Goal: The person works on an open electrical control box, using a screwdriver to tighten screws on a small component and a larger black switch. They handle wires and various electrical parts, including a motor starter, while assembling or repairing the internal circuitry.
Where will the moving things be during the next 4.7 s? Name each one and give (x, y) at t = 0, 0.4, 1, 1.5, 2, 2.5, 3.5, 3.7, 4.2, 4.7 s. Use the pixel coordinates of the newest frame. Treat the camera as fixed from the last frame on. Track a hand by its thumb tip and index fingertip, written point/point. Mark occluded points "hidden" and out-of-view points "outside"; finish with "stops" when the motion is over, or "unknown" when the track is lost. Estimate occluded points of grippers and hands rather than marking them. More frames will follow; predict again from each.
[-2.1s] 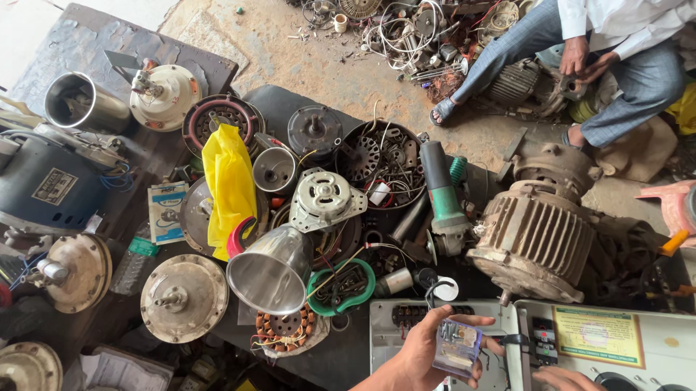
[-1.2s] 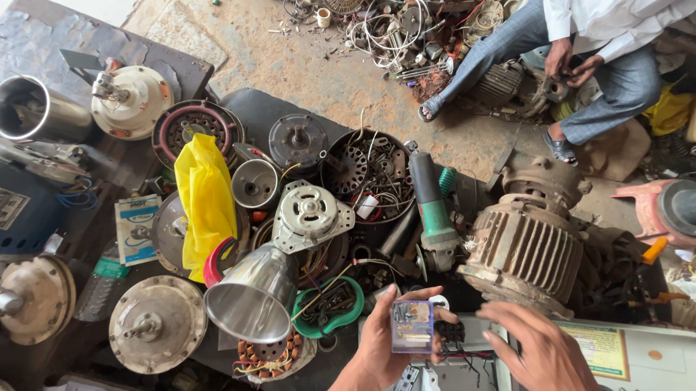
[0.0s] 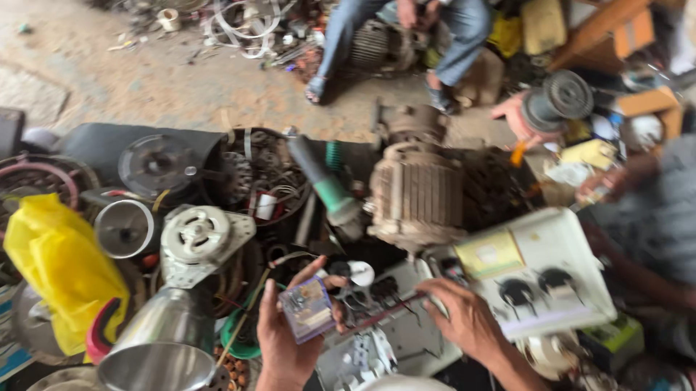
clear purple plastic relay: (308, 308) (311, 343) outside outside outside outside outside outside outside outside
grey hinged control box lid: (520, 277) (479, 251) (495, 225) (546, 336) (598, 370) (569, 332) (551, 304) stops
left hand: (270, 280)/(323, 258) (269, 319)/(321, 287) (289, 384)/(333, 326) outside/(354, 383) outside outside outside/(560, 364) (531, 390)/(558, 363) (538, 390)/(561, 361) outside/(580, 373)
right hand: (426, 303)/(421, 287) (534, 249)/(550, 227) (560, 231)/(575, 208) outside/(563, 344) outside (631, 370)/(648, 340) (650, 261)/(651, 253) (646, 262)/(647, 254) (629, 272)/(638, 269) (633, 272)/(641, 264)

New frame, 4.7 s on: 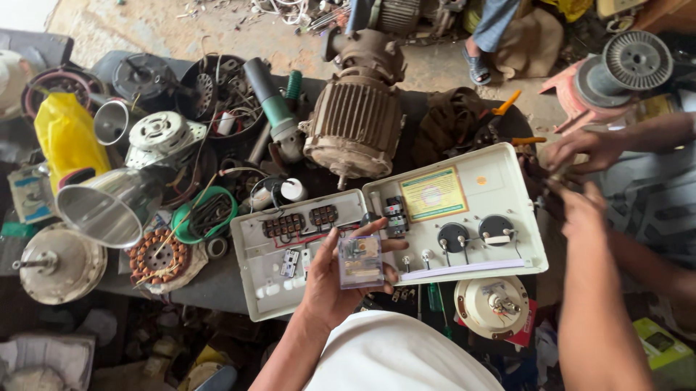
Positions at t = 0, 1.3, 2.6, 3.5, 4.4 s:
clear purple plastic relay: (361, 261) (358, 283) (357, 293) stops
yellow tester screwdriver with red cap: hidden (433, 298) (419, 236) (409, 239) (389, 239)
left hand: (331, 228)/(383, 220) (322, 246)/(382, 244) (324, 250)/(380, 253) (345, 274)/(381, 255) (337, 273)/(383, 258)
right hand: (551, 181)/(565, 175) (367, 315)/(386, 310) (367, 290)/(370, 259) (365, 292)/(369, 225) (354, 300)/(360, 224)

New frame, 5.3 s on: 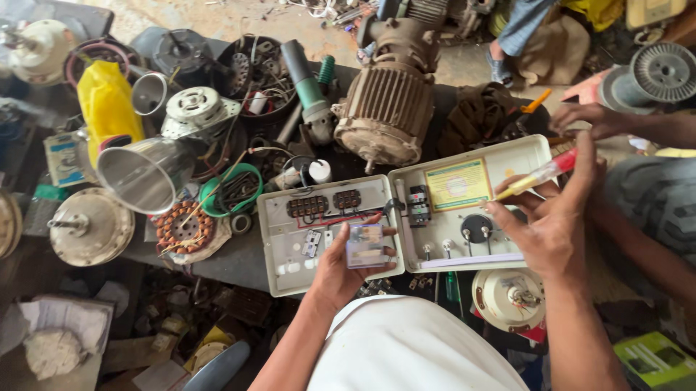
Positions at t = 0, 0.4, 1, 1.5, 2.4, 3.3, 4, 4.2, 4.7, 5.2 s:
clear purple plastic relay: (365, 245) (379, 235) (420, 223) (437, 210) (437, 206) (444, 196) stops
yellow tester screwdriver with red cap: (537, 176) (573, 191) (608, 199) (608, 189) (576, 191) hidden (279, 230) (278, 233) (292, 228) (294, 224)
left hand: (342, 223)/(378, 217) (369, 211)/(388, 215) (432, 200)/(425, 200) (452, 193)/(444, 193) (451, 193)/(445, 183) (372, 211)/(366, 191) (277, 243)/(265, 219) (275, 248)/(270, 223) (284, 242)/(282, 217) (286, 226)/(287, 199)
right hand: (491, 206)/(581, 140) (528, 215)/(619, 165) (558, 220)/(661, 182) (561, 212)/(656, 170) (538, 211)/(612, 172) (375, 234)/(376, 169) (386, 249)/(379, 220) (407, 258)/(399, 234) (418, 258)/(410, 237) (425, 258)/(419, 235)

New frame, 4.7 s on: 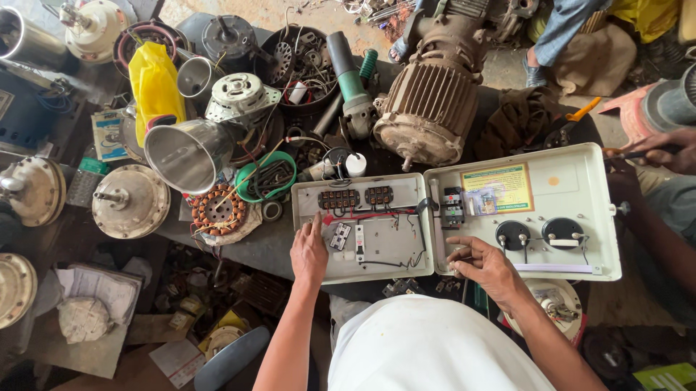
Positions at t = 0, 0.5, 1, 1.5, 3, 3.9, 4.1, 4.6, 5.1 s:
black contactor switch block: (403, 289) (403, 289) (403, 289) (410, 294) (406, 270) (383, 270) (378, 268) (374, 264) (375, 261)
left hand: (317, 235)/(316, 211) (319, 220)/(323, 192) (384, 302)/(384, 267) (389, 305)/(412, 268) (412, 312)/(391, 220) (369, 289)/(392, 210) (364, 287)/(389, 210) (360, 280)/(388, 208) (359, 271)/(389, 203)
right hand: (456, 265)/(448, 243) (464, 266)/(458, 242) (476, 287)/(469, 268) (453, 305)/(447, 288) (463, 289)/(459, 280) (395, 289)/(398, 270) (390, 286)/(389, 263) (380, 279)/(384, 241) (379, 268)/(385, 234)

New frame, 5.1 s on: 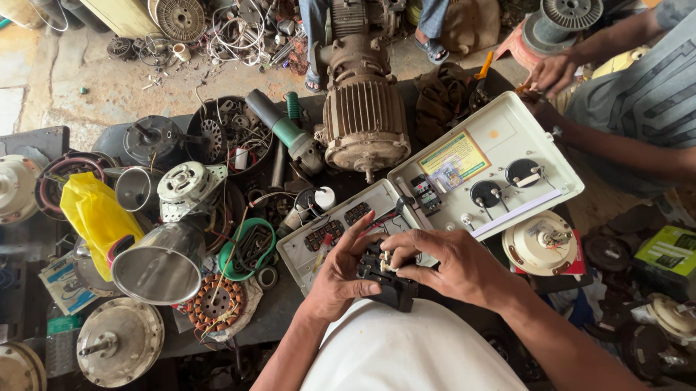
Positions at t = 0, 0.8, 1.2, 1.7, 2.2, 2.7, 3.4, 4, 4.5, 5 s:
black contactor switch block: (387, 275) (385, 275) (384, 275) (386, 272) (386, 270) (402, 279) (454, 315) (434, 307) (448, 264) (464, 264)
left hand: (381, 291)/(373, 214) (380, 292)/(373, 212) (379, 292)/(372, 213) (380, 293)/(373, 213) (379, 289)/(369, 209) (412, 312)/(388, 234) (456, 329)/(454, 284) (431, 303)/(432, 288) (455, 285)/(437, 249) (461, 283)/(454, 249)
right hand: (398, 278)/(386, 243) (393, 273)/(379, 249) (392, 273)/(375, 243) (394, 274)/(389, 254) (411, 264)/(404, 241) (506, 288)/(506, 269) (465, 325)/(465, 309) (443, 311)/(436, 299) (470, 267)/(471, 254) (477, 275)/(482, 264)

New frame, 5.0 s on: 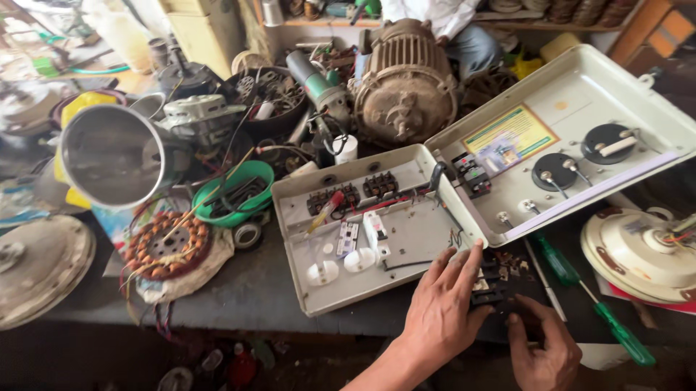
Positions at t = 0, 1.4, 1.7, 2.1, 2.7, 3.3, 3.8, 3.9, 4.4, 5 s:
clear purple plastic relay: (498, 153) (498, 153) (498, 153) (491, 150) (507, 147) (391, 208) (296, 259) (294, 265) (300, 271) (300, 267)
black contactor switch block: (492, 285) (460, 317) stops
left hand: (488, 313)/(476, 240) (322, 285)/(318, 257) (400, 226)/(401, 175) (487, 178)/(500, 99) (489, 158)/(524, 81) (379, 229)/(392, 129) (290, 287)/(276, 198) (289, 291)/(275, 202) (295, 293)/(278, 210) (297, 297)/(268, 216)
right hand: (515, 316)/(523, 296) (521, 338)/(519, 328) (515, 338)/(513, 328) (505, 333)/(504, 324) (504, 337)/(504, 328) (525, 332)/(523, 322) (545, 332)/(543, 324) (532, 334)/(530, 319) (285, 364)/(282, 342) (322, 331)/(317, 314)

